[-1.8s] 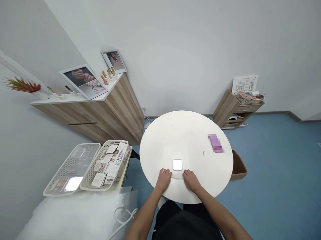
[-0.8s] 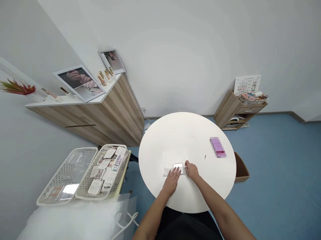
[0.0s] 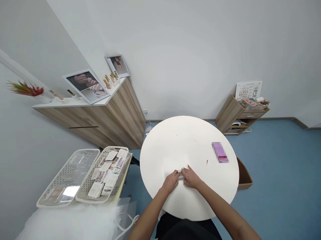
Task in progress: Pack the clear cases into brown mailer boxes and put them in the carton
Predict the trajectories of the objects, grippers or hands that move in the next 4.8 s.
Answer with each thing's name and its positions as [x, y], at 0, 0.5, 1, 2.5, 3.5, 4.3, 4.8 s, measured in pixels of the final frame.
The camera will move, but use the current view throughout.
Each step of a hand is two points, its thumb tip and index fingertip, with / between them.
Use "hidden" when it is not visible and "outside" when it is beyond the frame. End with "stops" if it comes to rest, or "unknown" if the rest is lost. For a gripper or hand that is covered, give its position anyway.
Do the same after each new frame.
clear case with white insert: [181, 175] [178, 169] [176, 166] hidden hidden hidden hidden
translucent white wrapping sheet: [180, 170] [178, 167] [176, 167] [172, 169] [176, 163] [175, 155] [178, 155]
left hand: [175, 179]/[181, 174] [175, 168]/[176, 167] [173, 165]/[173, 160] [168, 170]/[167, 172] [174, 171]/[181, 165] [177, 169]/[178, 159] [176, 171]/[177, 163]
right hand: [185, 179]/[180, 173] [183, 167]/[181, 165] [179, 163]/[178, 160] [181, 181]/[176, 168] [185, 173]/[178, 165] [179, 152]/[180, 152] [185, 154]/[184, 152]

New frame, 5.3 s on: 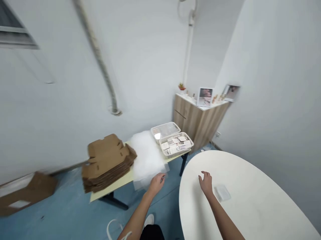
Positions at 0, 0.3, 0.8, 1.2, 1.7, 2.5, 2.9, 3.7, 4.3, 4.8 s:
brown cardboard mailer box: [106, 154] [106, 154] [102, 159] [101, 156] [98, 149] [199, 194] [200, 203] [198, 199] [202, 199] [201, 200]
left hand: [164, 179]/[167, 176] [123, 179]/[126, 176] [105, 177]/[99, 177] [100, 170]/[99, 174] [93, 174]/[82, 166] [179, 197]/[187, 198] [182, 215]/[190, 206] [187, 219]/[194, 220] [193, 216]/[204, 197] [192, 218]/[203, 197]
right hand: [200, 176]/[200, 172] [160, 167]/[159, 164] [112, 174]/[114, 169] [116, 165]/[115, 163] [112, 152]/[109, 154] [207, 213]/[202, 214] [202, 232]/[199, 232] [213, 204]/[215, 202] [214, 204]/[211, 207] [221, 225]/[216, 229]

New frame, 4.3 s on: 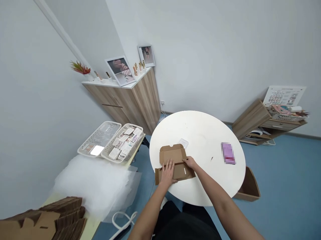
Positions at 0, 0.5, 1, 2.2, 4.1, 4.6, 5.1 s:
translucent white wrapping sheet: [184, 143] [184, 143] [184, 143] [184, 143] [183, 145] [187, 143] [187, 162]
brown cardboard mailer box: [174, 165] [174, 166] [173, 166] [173, 166] [164, 159] [168, 157] [187, 152]
left hand: [176, 180]/[175, 161] [176, 182]/[175, 162] [176, 182]/[174, 162] [161, 177]/[163, 170] [169, 173]/[162, 161] [173, 172]/[166, 158] [188, 169]/[183, 152]
right hand: [183, 159]/[183, 162] [192, 166]/[191, 171] [184, 172]/[185, 172] [180, 183]/[175, 162] [183, 144]/[190, 143] [188, 143]/[192, 142] [188, 164]/[189, 158]

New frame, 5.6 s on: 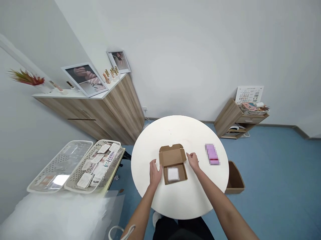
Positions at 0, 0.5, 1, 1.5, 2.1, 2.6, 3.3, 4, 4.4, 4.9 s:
brown cardboard mailer box: [174, 165] [175, 167] [178, 178] [179, 180] [177, 174] [175, 169] [173, 167] [172, 167] [172, 168] [190, 171]
left hand: [161, 165]/[157, 159] [165, 158]/[163, 152] [166, 182]/[167, 171] [169, 195]/[170, 181] [165, 175]/[166, 172] [162, 163]/[162, 166] [163, 162]/[162, 164] [161, 168]/[163, 162] [163, 179]/[164, 165] [178, 172]/[182, 166]
right hand: [187, 153]/[189, 157] [182, 152]/[182, 152] [192, 176]/[186, 169] [194, 190]/[187, 177] [189, 171]/[187, 170] [182, 163]/[186, 164] [181, 162]/[184, 162] [183, 166]/[182, 163] [184, 174]/[179, 164] [201, 179]/[198, 171]

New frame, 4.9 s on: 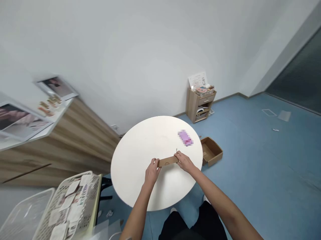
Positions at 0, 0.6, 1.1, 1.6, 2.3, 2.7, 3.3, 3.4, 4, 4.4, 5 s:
brown cardboard mailer box: [168, 161] [235, 144] [221, 144] [204, 146] [204, 147] [211, 143] hidden hidden hidden hidden hidden
left hand: [159, 167]/[160, 160] [223, 150]/[222, 146] [212, 151]/[210, 148] [202, 151]/[201, 146] [207, 154]/[205, 151] [223, 151]/[221, 150] [206, 195]/[205, 189] [199, 216]/[197, 208] outside outside outside
right hand: [179, 161]/[174, 157] [244, 146]/[239, 140] [225, 140]/[220, 138] [206, 147]/[203, 146] [208, 148]/[205, 146] [223, 148]/[221, 149] [208, 156]/[204, 158] [199, 169]/[195, 170] [143, 221]/[143, 222] [108, 217]/[110, 218] [110, 200]/[114, 199]

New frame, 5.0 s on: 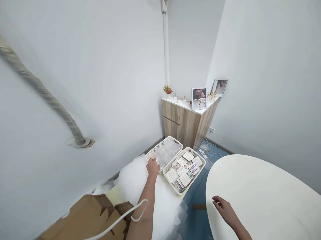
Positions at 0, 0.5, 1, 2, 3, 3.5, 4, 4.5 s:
clear hinged plastic case: [152, 157] [155, 158] [227, 182] [276, 237] [256, 239] stops
card of dark press-on nails: hidden hidden hidden hidden hidden [183, 179] [205, 173] [250, 230]
left hand: [158, 164]/[156, 159] [159, 158]/[158, 159] [219, 178]/[220, 172] [251, 212]/[253, 218] [185, 197]/[183, 183] [182, 197]/[180, 182] [187, 196]/[185, 181] [228, 233]/[231, 216]
right hand: [213, 201]/[211, 201] [196, 182]/[194, 180] [221, 187]/[223, 174] [292, 238]/[278, 239] [191, 181]/[191, 175] [185, 180]/[185, 175] [208, 173]/[207, 174] [257, 232]/[257, 229]

